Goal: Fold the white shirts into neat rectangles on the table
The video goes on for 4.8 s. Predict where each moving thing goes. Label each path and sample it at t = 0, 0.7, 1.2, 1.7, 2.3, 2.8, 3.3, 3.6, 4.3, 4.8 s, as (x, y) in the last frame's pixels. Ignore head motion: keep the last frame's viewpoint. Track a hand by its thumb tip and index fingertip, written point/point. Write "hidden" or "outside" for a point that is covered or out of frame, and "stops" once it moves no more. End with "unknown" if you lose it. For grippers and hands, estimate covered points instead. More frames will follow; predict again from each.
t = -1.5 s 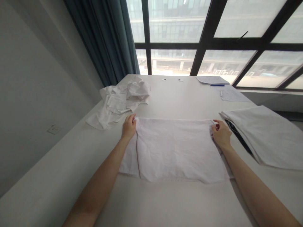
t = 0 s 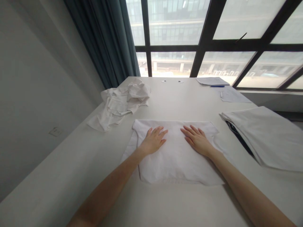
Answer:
left hand: (165, 139)/(168, 131) (152, 141)/(151, 129) (166, 135)/(163, 125) (167, 137)/(165, 125) (153, 143)/(154, 135) (159, 175)/(166, 168) (158, 181)/(167, 175) (161, 182)/(166, 178) (168, 180)/(177, 169) (166, 183)/(179, 177)
right hand: (186, 137)/(181, 130) (197, 138)/(196, 129) (181, 134)/(180, 125) (182, 132)/(181, 123) (200, 142)/(197, 133) (205, 182)/(191, 174) (207, 190)/(194, 180) (202, 186)/(193, 182) (183, 179)/(177, 158) (184, 181)/(180, 155)

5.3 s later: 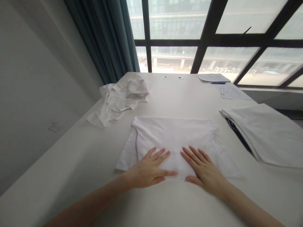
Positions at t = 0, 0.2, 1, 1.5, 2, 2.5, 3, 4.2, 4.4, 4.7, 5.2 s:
left hand: (164, 178)/(178, 173) (163, 181)/(176, 176) (154, 145)/(156, 132) (146, 129)/(148, 125) (156, 128)/(158, 120) (148, 125)/(146, 117) (134, 119)/(133, 114) (135, 120)/(135, 115) (135, 120)/(136, 115) (134, 120)/(136, 115) (147, 122)/(149, 119)
right hand: (186, 179)/(183, 154) (188, 180)/(184, 155) (184, 147)/(180, 136) (192, 133)/(188, 131) (181, 130)/(180, 121) (201, 127)/(201, 120) (213, 125)/(215, 121) (216, 124)/(217, 119) (216, 124)/(216, 120) (216, 126)/(214, 121) (209, 125)/(203, 122)

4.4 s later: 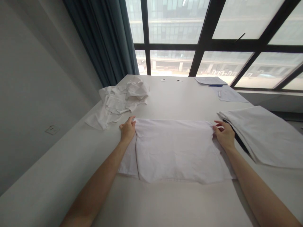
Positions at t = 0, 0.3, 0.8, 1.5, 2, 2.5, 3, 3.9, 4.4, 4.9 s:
left hand: (134, 122)/(135, 118) (134, 122)/(135, 118) (146, 124)/(149, 121) (154, 137)/(152, 125) (150, 132)/(145, 122) (167, 133)/(164, 123) (158, 132)/(155, 122) (164, 175)/(171, 169) (165, 184)/(172, 180) (166, 174)/(167, 175)
right hand: (214, 126)/(214, 122) (214, 127)/(212, 123) (207, 127)/(202, 124) (192, 135)/(191, 126) (197, 133)/(197, 125) (178, 133)/(177, 123) (193, 131)/(194, 122) (191, 179)/(182, 173) (189, 184)/(184, 183) (188, 174)/(187, 175)

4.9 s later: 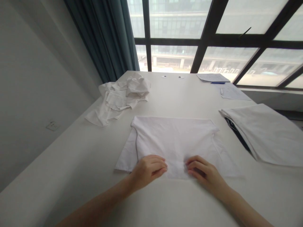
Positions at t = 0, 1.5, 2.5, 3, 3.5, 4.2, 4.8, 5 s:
left hand: (167, 171)/(168, 171) (163, 170)/(168, 155) (155, 157)/(154, 148) (161, 145)/(167, 136) (153, 136)/(155, 126) (150, 134)/(157, 130) (155, 141)/(160, 133) (155, 140)/(159, 131)
right hand: (189, 171)/(188, 172) (191, 174)/(185, 155) (199, 162)/(193, 152) (187, 141)/(181, 134) (191, 137)/(189, 128) (192, 139)/(184, 134) (192, 137)/(186, 131) (193, 136)/(188, 129)

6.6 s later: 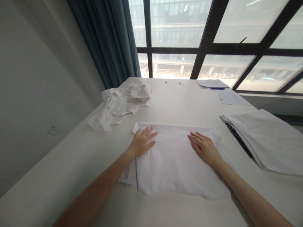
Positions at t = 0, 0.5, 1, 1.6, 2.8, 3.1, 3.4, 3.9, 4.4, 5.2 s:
right hand: (192, 143)/(188, 136) (192, 143)/(188, 136) (192, 143)/(188, 136) (192, 143)/(188, 136) (192, 143)/(188, 136) (192, 143)/(188, 136) (192, 143)/(188, 136) (192, 143)/(188, 136) (192, 143)/(188, 136) (206, 138)/(205, 131)

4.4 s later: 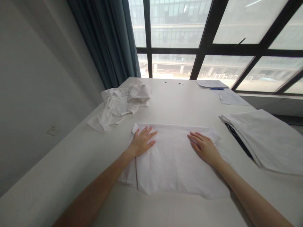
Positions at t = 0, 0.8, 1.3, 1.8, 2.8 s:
left hand: (154, 140)/(157, 132) (144, 133)/(141, 124) (139, 126)/(139, 119) (136, 123)/(138, 119) (139, 124)/(142, 120)
right hand: (192, 143)/(188, 136) (205, 138)/(205, 131) (214, 130)/(214, 126) (211, 128)/(210, 128) (212, 124)/(213, 128)

